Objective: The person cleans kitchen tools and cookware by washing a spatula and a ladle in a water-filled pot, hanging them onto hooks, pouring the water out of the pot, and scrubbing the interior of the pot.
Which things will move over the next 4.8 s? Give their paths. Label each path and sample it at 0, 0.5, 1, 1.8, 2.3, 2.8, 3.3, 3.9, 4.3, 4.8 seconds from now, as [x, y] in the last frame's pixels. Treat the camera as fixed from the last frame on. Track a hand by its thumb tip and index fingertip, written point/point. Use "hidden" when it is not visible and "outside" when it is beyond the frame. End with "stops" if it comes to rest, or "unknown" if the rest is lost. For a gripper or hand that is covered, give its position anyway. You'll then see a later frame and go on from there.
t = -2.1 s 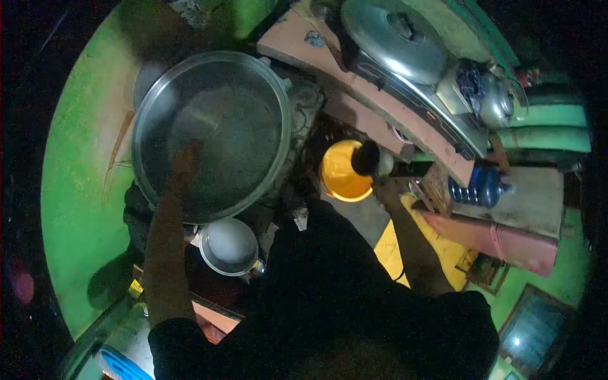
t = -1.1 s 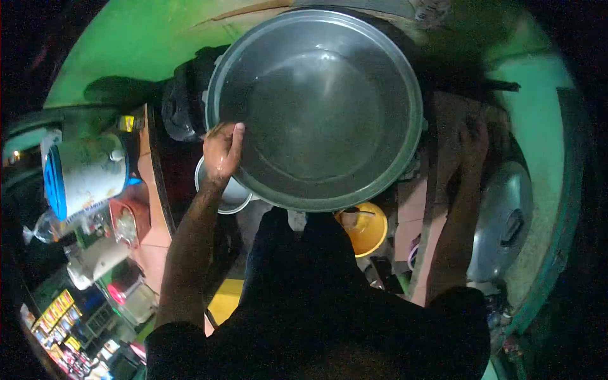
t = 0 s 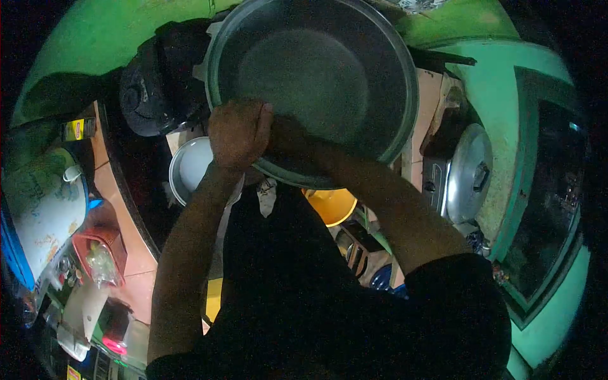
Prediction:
dark scouring pad: hidden [335, 93] [271, 75] hidden hidden hidden hidden [250, 91] [243, 90] [257, 9]
large aluminium pot: [312, 87] [314, 86] [320, 86] [323, 96] [324, 97] [325, 93] [326, 77] [328, 77] [323, 79] [321, 81]
left hand: [267, 108]/[259, 111] [268, 105]/[259, 109] [253, 100]/[252, 90] [236, 95]/[235, 75] [236, 95]/[236, 74] [238, 94]/[233, 74] [234, 93]/[221, 73] [228, 93]/[207, 72] [208, 100]/[187, 87] [205, 104]/[190, 88]
right hand: [262, 147]/[254, 137] [334, 90]/[340, 85] [263, 82]/[265, 73] [344, 172]/[334, 165] [313, 175]/[308, 169] [265, 153]/[264, 149] [239, 114]/[233, 100] [252, 91]/[248, 70] [247, 100]/[244, 87] [247, 16]/[259, 5]

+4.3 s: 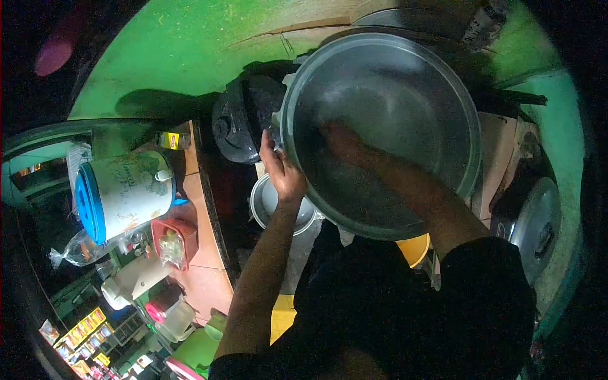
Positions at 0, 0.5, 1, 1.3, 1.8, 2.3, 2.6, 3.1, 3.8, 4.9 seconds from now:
dark scouring pad: [322, 133] [323, 63] [322, 69] [313, 86] [346, 222] [363, 40] [420, 55] [452, 99] [325, 207] [315, 179]
large aluminium pot: [380, 136] [380, 136] [384, 138] [384, 139] [387, 142] [392, 139] [390, 140] [382, 145] [376, 152] [384, 145]
left hand: [282, 147]/[265, 132] [280, 148]/[269, 132] [282, 149]/[267, 132] [280, 148]/[265, 132] [253, 179]/[244, 169] [293, 159]/[277, 139] [293, 161]/[277, 139] [294, 163]/[277, 138] [267, 144]/[267, 133] [274, 134]/[270, 122]
right hand: [324, 143]/[323, 130] [315, 70]/[326, 57] [308, 79]/[316, 68] [305, 92]/[312, 90] [350, 217]/[341, 209] [353, 45]/[368, 47] [407, 48]/[415, 54] [447, 88]/[448, 83] [339, 212]/[337, 202] [312, 196]/[307, 187]

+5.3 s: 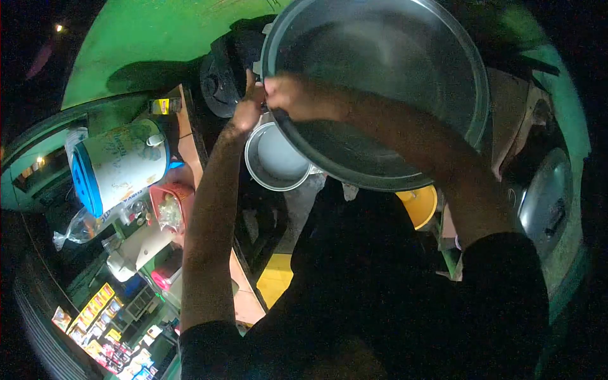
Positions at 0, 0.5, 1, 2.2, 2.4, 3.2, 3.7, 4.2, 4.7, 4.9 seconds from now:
dark scouring pad: [328, 117] [363, 113] [390, 112] [387, 97] stops
large aluminium pot: [375, 89] [375, 89] [378, 79] [373, 72] [372, 70] [376, 71] [369, 78] [369, 84] stops
left hand: [261, 82]/[253, 74] [257, 80]/[262, 76] [257, 82]/[247, 77] [275, 92]/[251, 66] [272, 90]/[253, 64] stops
right hand: [275, 127]/[274, 127] [294, 125]/[290, 127] [395, 117]/[389, 106] [318, 99]/[316, 76] [305, 15]/[334, 13] [430, 33]/[419, 10] [337, 127]/[327, 108] [314, 152]/[304, 140] [373, 112]/[375, 84] [376, 117]/[363, 93]

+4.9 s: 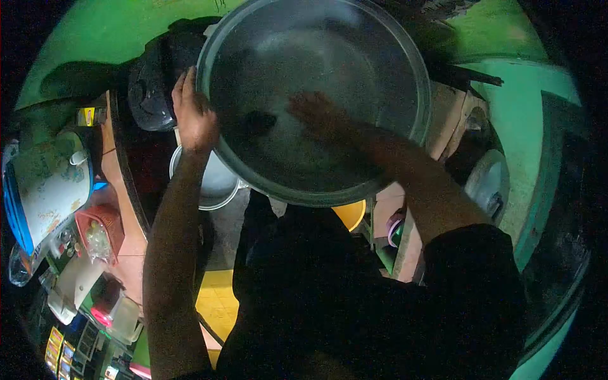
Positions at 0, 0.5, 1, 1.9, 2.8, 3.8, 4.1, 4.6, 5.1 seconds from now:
dark scouring pad: [258, 123] [258, 123] [258, 123] [258, 123] [258, 123] [283, 84] [245, 51] [251, 93] [248, 64]
large aluminium pot: [313, 99] [314, 102] [313, 98] [318, 91] [314, 90] [316, 89] stops
right hand: [311, 129]/[299, 104] [272, 132]/[269, 117] [403, 101]/[395, 84] [403, 122]/[408, 98] [293, 93]/[290, 71] [286, 90]/[285, 77] [263, 58]/[268, 44] [239, 111]/[231, 89] [253, 84]/[245, 68]

